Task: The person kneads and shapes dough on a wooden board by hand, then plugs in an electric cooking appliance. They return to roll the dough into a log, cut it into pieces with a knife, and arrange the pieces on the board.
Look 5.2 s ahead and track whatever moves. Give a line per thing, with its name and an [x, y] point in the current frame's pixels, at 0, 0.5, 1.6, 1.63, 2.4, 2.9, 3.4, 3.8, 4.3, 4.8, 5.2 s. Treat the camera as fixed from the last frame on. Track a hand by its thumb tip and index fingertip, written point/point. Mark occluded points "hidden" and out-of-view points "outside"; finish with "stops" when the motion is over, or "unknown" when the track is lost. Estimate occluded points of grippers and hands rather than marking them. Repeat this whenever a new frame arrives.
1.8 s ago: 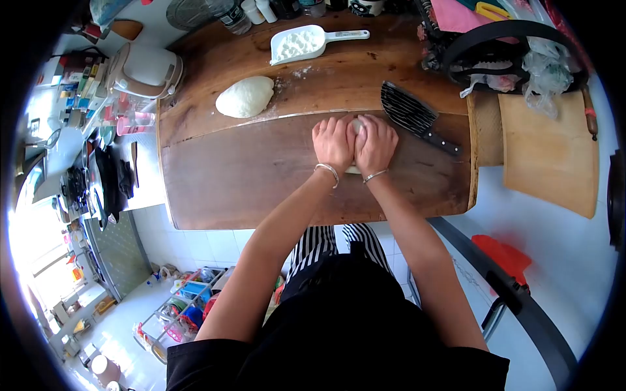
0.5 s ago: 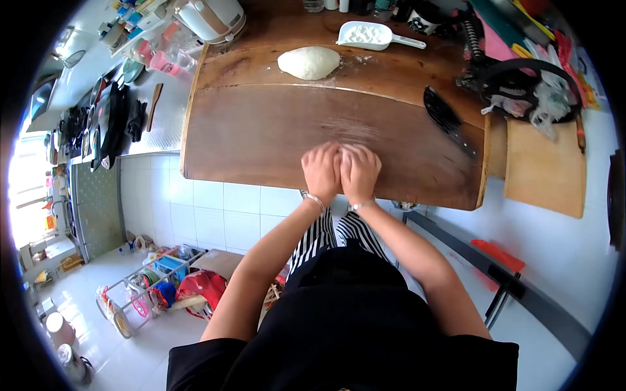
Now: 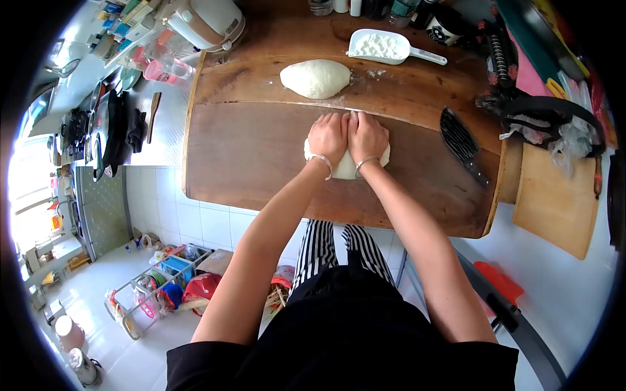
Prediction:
white dough lump: [346, 153] [344, 182] [245, 87] [246, 86] [250, 131] [232, 99] [263, 125] [376, 189] [376, 168] [366, 188] [375, 158]
left hand: [346, 118]/[341, 123] [343, 180]/[341, 166] [243, 58]/[244, 65] [244, 56]/[244, 63] [250, 139]/[245, 135] [222, 106]/[212, 92] [251, 122]/[243, 112] [385, 163]/[384, 140] [386, 130]/[379, 122] [363, 183]/[360, 175] [386, 131]/[385, 126]
right hand: [351, 117]/[355, 122] [352, 181]/[351, 171] [245, 65]/[249, 57] [246, 62]/[250, 56] [269, 156]/[258, 141] [240, 103]/[245, 75] [264, 126]/[272, 103] [381, 201]/[395, 192] [391, 129]/[392, 125] [372, 182]/[372, 177] [391, 132]/[392, 129]

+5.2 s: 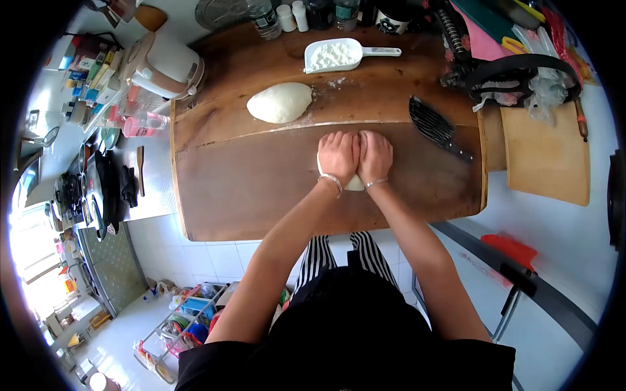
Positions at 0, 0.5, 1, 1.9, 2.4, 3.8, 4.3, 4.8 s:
white dough lump: [352, 166] [352, 176] [352, 136] [339, 173] [342, 173] [268, 183] [280, 208] [264, 174]
left hand: [356, 138]/[354, 132] [352, 167]/[349, 157] [353, 105]/[349, 109] [334, 144]/[322, 135] [332, 134]/[326, 141] [242, 151]/[247, 158] [278, 213]/[265, 196] [246, 147]/[244, 141]
right hand: [361, 137]/[362, 133] [359, 168]/[358, 161] [361, 106]/[360, 100] [341, 146]/[346, 133] [351, 128]/[347, 140] [251, 144]/[256, 144] [274, 218]/[270, 202] [244, 138]/[253, 141]

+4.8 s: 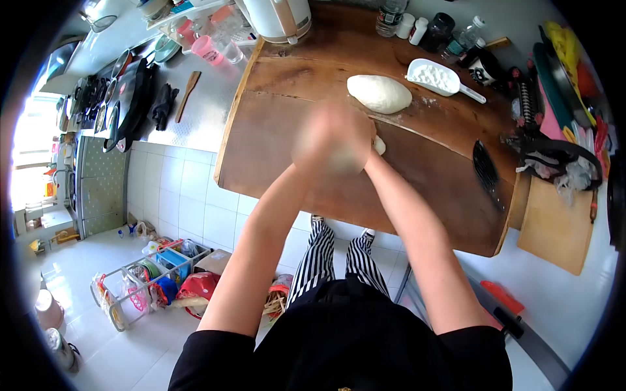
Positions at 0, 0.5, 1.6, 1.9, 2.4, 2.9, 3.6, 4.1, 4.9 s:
white dough lump: [348, 149] [338, 163] [326, 183] [334, 160] [326, 180] [331, 150] [326, 148] [316, 202] [389, 185]
left hand: [351, 114]/[347, 108] [338, 161]/[335, 143] [333, 142]/[332, 130] [342, 120]/[338, 117] [325, 197]/[321, 177] [332, 115]/[328, 119] [327, 119]/[327, 116] [292, 190]/[295, 182] [368, 166]/[366, 158]
right hand: [342, 107]/[345, 114] [332, 163]/[334, 148] [328, 141]/[341, 132] [341, 112]/[344, 119] [321, 204]/[322, 188] [334, 110]/[337, 114] [340, 114]/[341, 116] [344, 187]/[349, 181] [411, 177]/[408, 171]

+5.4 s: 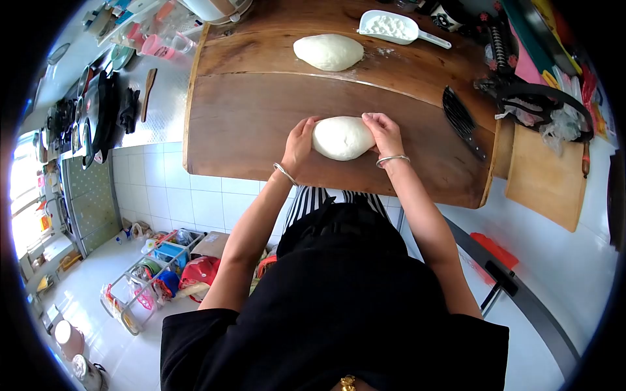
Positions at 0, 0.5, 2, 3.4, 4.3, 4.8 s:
white dough lump: [342, 138] [344, 139] [339, 140] [339, 140] [396, 65] [391, 61]
left hand: [313, 119]/[321, 118] [339, 142]/[336, 124] [309, 136]/[313, 120] [306, 146]/[301, 131] [387, 64]/[371, 53] [373, 75]/[355, 43]
right hand: [364, 115]/[362, 120] [364, 115]/[361, 121] [398, 59]/[395, 56] [403, 74]/[401, 73] [415, 67]/[426, 63] [403, 86]/[416, 74]

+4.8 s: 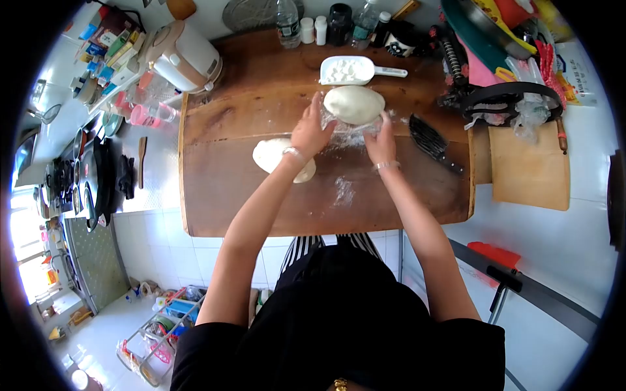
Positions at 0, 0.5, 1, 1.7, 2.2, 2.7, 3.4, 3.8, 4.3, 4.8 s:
white dough lump: [281, 159] [290, 157] [292, 157] [260, 177] [246, 181] [286, 187] [329, 165] [333, 169] [325, 163] [325, 163]
left hand: [336, 125]/[316, 98] [287, 177]/[293, 144] [289, 173]/[291, 142] [251, 177]/[252, 166] [222, 180]/[238, 172] [268, 176]/[287, 177] [325, 165]/[318, 142] [337, 177]/[326, 149] [396, 211]/[405, 205] [249, 268]/[237, 250]
right hand: [367, 128]/[377, 113] [370, 153]/[373, 137] [435, 143]/[439, 130] [336, 75]/[336, 71] [360, 119]/[360, 120] [298, 169]/[300, 154] [335, 171]/[339, 147] [357, 168]/[355, 151] [388, 189]/[363, 174] [275, 226]/[236, 233]

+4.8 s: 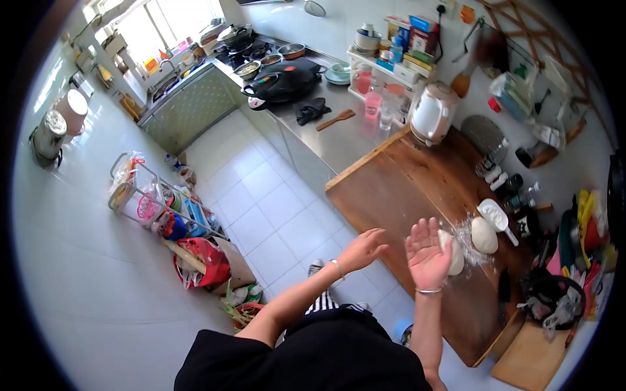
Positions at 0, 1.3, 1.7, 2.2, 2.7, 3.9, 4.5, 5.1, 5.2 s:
black power plug with cord: hidden hidden [267, 71] [267, 71] [270, 73] outside outside stops
left hand: [387, 248]/[385, 233] [219, 109]/[222, 107] [225, 93]/[228, 93] [243, 74]/[246, 75] [269, 79]/[270, 78] outside outside stops
right hand: [453, 236]/[433, 219] [237, 85]/[225, 89] [243, 74]/[235, 75] [254, 57]/[249, 56] [270, 67]/[271, 68] outside outside stops

